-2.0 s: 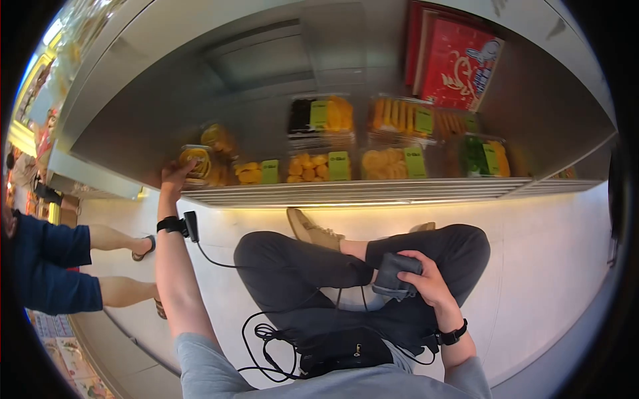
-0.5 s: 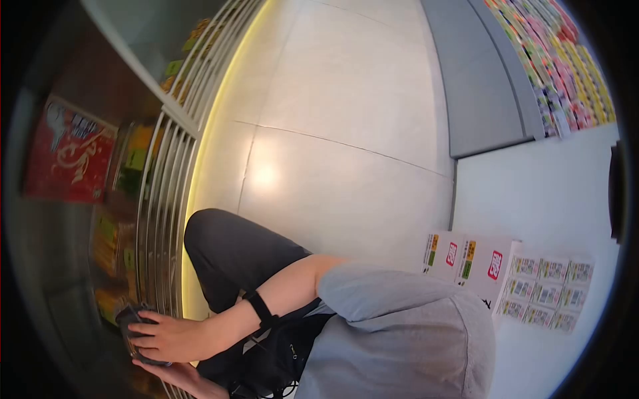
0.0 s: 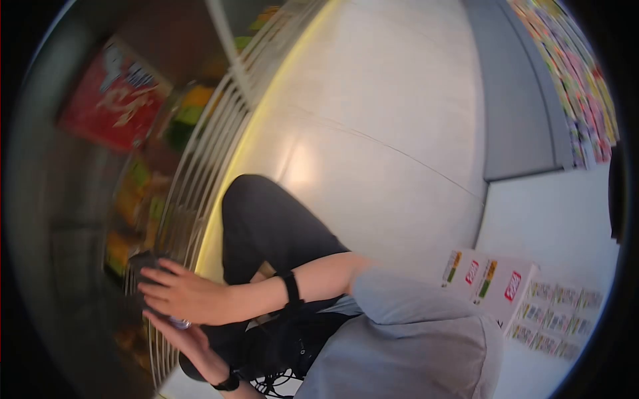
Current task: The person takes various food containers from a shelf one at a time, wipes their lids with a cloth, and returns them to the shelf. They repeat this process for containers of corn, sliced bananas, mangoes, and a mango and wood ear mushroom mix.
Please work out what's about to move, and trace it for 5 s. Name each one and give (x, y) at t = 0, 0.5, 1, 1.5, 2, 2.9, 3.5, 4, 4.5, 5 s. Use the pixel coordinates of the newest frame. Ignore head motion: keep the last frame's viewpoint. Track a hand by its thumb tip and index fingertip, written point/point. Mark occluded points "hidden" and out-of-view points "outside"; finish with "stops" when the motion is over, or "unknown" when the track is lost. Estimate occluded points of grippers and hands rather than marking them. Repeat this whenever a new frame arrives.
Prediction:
dark gray cloth: (146, 277) (158, 303) (140, 307) (160, 312) (205, 305) (210, 299) (209, 291) (212, 288) (212, 286) (194, 304)
small square clear tub of yellow slices: hidden (212, 281) (212, 279) (200, 291) (141, 361) (151, 354) hidden hidden hidden hidden
left hand: (144, 313)/(152, 292) (147, 343)/(147, 320) (144, 346)/(144, 321) (143, 350)/(144, 332) (117, 378)/(124, 376) (130, 357)/(126, 355) (116, 321)/(113, 321) (121, 310)/(114, 311) (123, 310)/(111, 310) (124, 356)/(100, 347)
right hand: (172, 311)/(152, 299) (157, 305)/(147, 285) (149, 313)/(144, 303) (162, 314)/(157, 309) (200, 295)/(198, 292) (205, 290)/(204, 288) (205, 287)/(204, 285) (205, 285)/(205, 283) (206, 283)/(207, 281) (191, 301)/(185, 294)

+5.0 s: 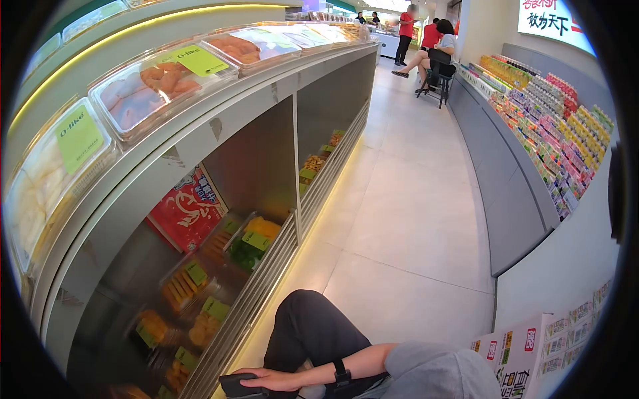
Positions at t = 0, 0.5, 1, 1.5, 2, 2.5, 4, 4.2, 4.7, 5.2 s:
dark gray cloth: (241, 385) (234, 379) (243, 371) (228, 393) (218, 382) (235, 361) (257, 379) (258, 367) (256, 366) (261, 365)
small square clear tub of yellow slices: hidden (208, 387) outside stops
small square clear tub of yellow slices: hidden hidden (219, 395) (208, 391) (218, 393) (219, 390) (106, 383) (111, 387) (126, 395) (124, 396)
left hand: outside/(116, 387) outside/(178, 387) (204, 398)/(197, 386) outside/(193, 387) outside/(192, 386) outside/(192, 388) (114, 382)/(90, 376) (119, 388)/(93, 380) (126, 393)/(106, 386) (145, 388)/(130, 371)
right hand: (241, 381)/(230, 377) outside/(214, 368) (243, 366)/(237, 356) outside (242, 393)/(215, 389) (242, 365)/(227, 354) (254, 369)/(249, 368) (255, 355)/(251, 356) (253, 353)/(250, 353) (260, 350)/(256, 350)

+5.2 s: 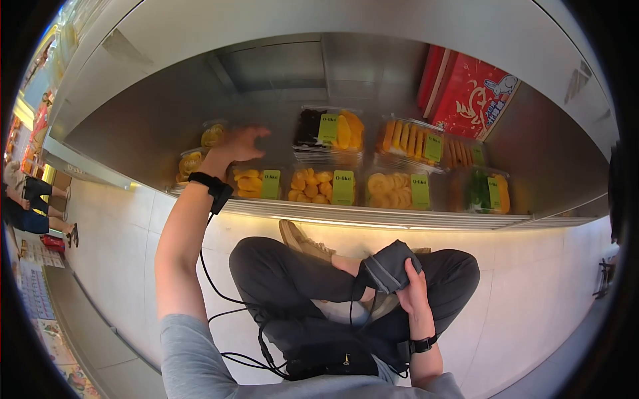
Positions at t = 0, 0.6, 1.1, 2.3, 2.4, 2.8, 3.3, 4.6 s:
dark gray cloth: (389, 266) (396, 270) (397, 269) (384, 250) (376, 276) (374, 258) (413, 265) (435, 267)
clear box of mango slices with green label: (257, 183) (257, 182) (255, 182) (365, 239) (356, 232) (357, 239) (361, 258) (355, 287)
left hand: (260, 157)/(265, 132) (249, 186)/(258, 165) (245, 183)/(251, 169) (341, 252)/(345, 228) (330, 250)/(336, 225) (332, 259)/(337, 237) (324, 253)/(344, 240) (355, 275)/(352, 258)
right hand: (410, 260)/(401, 253) (415, 265)/(405, 258) (415, 264)/(406, 257) (372, 289)/(375, 255) (373, 300)/(373, 268) (370, 290)/(365, 260) (417, 265)/(401, 235) (462, 266)/(444, 255)

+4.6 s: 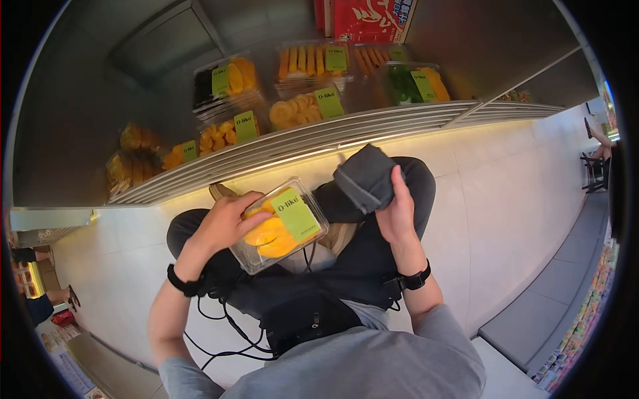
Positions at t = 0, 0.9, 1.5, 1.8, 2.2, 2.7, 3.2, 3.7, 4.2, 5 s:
dark gray cloth: (365, 179) (396, 220) (366, 210) (365, 208) (363, 206) (363, 208) (355, 198) (252, 214) (268, 226) (279, 175)
clear box of mango slices with green label: (279, 225) (299, 220) stops
clear box of yellow fruit pieces with green label: (180, 155) (180, 155) (180, 155) (180, 155) (176, 158) (158, 155) (117, 139) (218, 189) (216, 190) (253, 214)
left hand: (269, 213)/(264, 196) (296, 210)/(288, 193) (190, 126)/(190, 129) (177, 161)/(180, 138) (178, 170)/(180, 144) (155, 158)/(156, 142) (117, 150)/(115, 142) (199, 210)/(205, 184) (196, 216)/(200, 191) (224, 209)/(231, 183)
right hand: (398, 169)/(372, 162) (422, 194)/(399, 186) (381, 194)/(370, 185) (379, 193)/(369, 185) (377, 191)/(367, 182) (375, 193)/(365, 184) (365, 205)/(362, 174) (260, 248)/(234, 218) (284, 257)/(257, 234) (288, 200)/(264, 183)

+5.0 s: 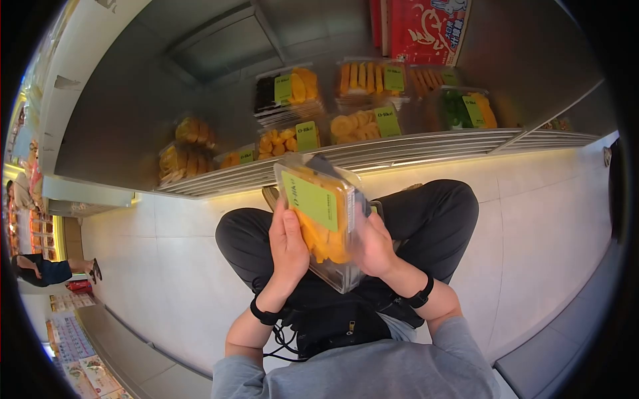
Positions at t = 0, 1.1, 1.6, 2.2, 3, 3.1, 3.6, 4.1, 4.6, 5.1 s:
dark gray cloth: (344, 185) (351, 227) (382, 217) (386, 215) (398, 216) (398, 215) (406, 217) (415, 215) (400, 210) (391, 207)
clear box of mango slices with green label: (345, 230) (345, 230) (345, 230) (345, 230) (345, 230) (345, 230) (350, 232) (290, 197) (219, 141) (230, 158)
clear box of yellow fruit pieces with green label: (319, 217) (210, 133) (231, 152) (232, 160) (236, 159) (236, 159) (236, 159) (236, 159) (236, 159) hidden
left hand: (288, 209)/(294, 187) (213, 89)/(212, 101) (248, 123)/(236, 134) (244, 152)/(242, 144) (220, 135)/(225, 128) (214, 129)/(218, 127) (347, 231)/(342, 201) (267, 187)/(269, 175) (215, 127)/(216, 126) (231, 150)/(233, 145)
right hand: (352, 208)/(328, 190) (349, 235)/(348, 210) (384, 221)/(387, 201) (386, 217)/(388, 200) (397, 217)/(398, 202) (398, 217)/(399, 202) (408, 219)/(409, 204) (420, 216)/(421, 201) (406, 210)/(407, 196) (395, 208)/(397, 194)

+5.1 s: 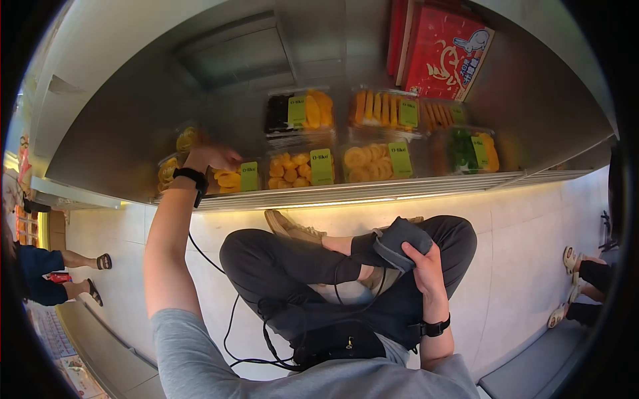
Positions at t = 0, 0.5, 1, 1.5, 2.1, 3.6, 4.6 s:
dark gray cloth: (401, 243) (413, 263) (410, 266) (402, 251) (402, 250) (440, 195) (420, 233)
clear box of mango and black wood ear mix: (299, 111) (299, 111) (299, 111) (299, 111) (300, 97) (375, 207) (356, 210)
left hand: (238, 169)/(238, 162) (243, 195)/(244, 184) (312, 129)/(301, 116) (291, 116)/(270, 122) (285, 96)/(279, 97) (321, 220)/(330, 210) (311, 214)/(304, 206)
right hand: (406, 245)/(407, 232) (418, 265)/(418, 248) (415, 267)/(411, 250) (407, 252)/(404, 236) (408, 252)/(406, 236) (433, 201)/(421, 186) (429, 227)/(389, 211)

